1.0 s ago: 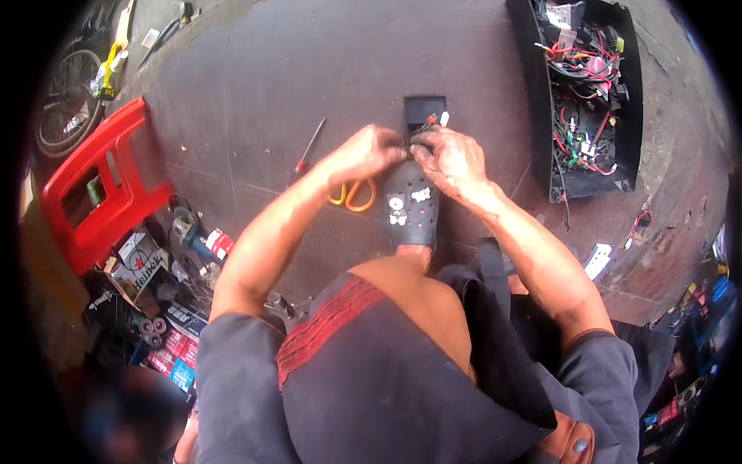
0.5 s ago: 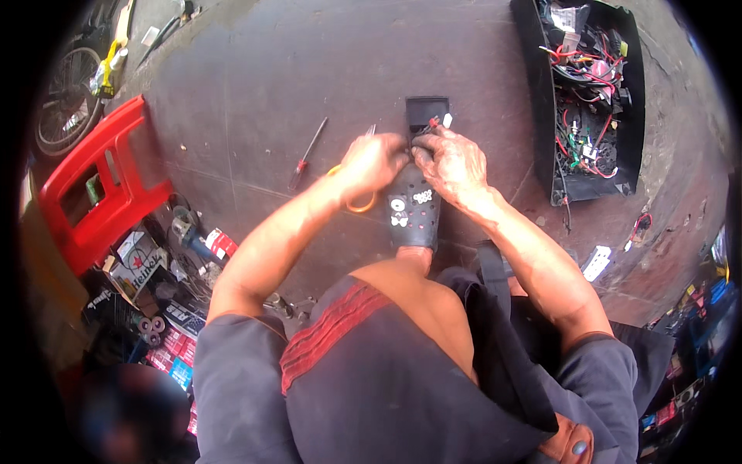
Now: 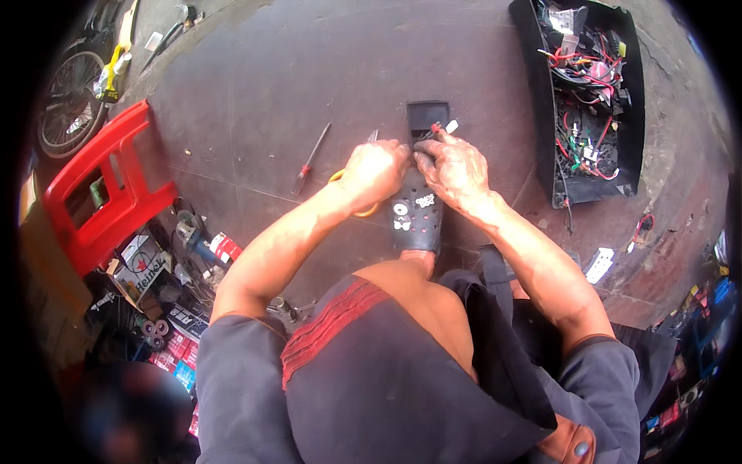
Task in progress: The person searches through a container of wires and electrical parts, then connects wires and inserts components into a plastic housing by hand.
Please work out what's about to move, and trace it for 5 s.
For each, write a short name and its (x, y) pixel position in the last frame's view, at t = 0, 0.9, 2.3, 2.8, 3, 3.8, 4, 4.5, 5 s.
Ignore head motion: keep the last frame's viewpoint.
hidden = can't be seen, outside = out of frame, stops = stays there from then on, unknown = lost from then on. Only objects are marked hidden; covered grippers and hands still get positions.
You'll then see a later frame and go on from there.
wire bundle with red connector and white tag: (429, 136) (430, 135) (432, 134) (445, 133) (443, 133) (432, 132) stops

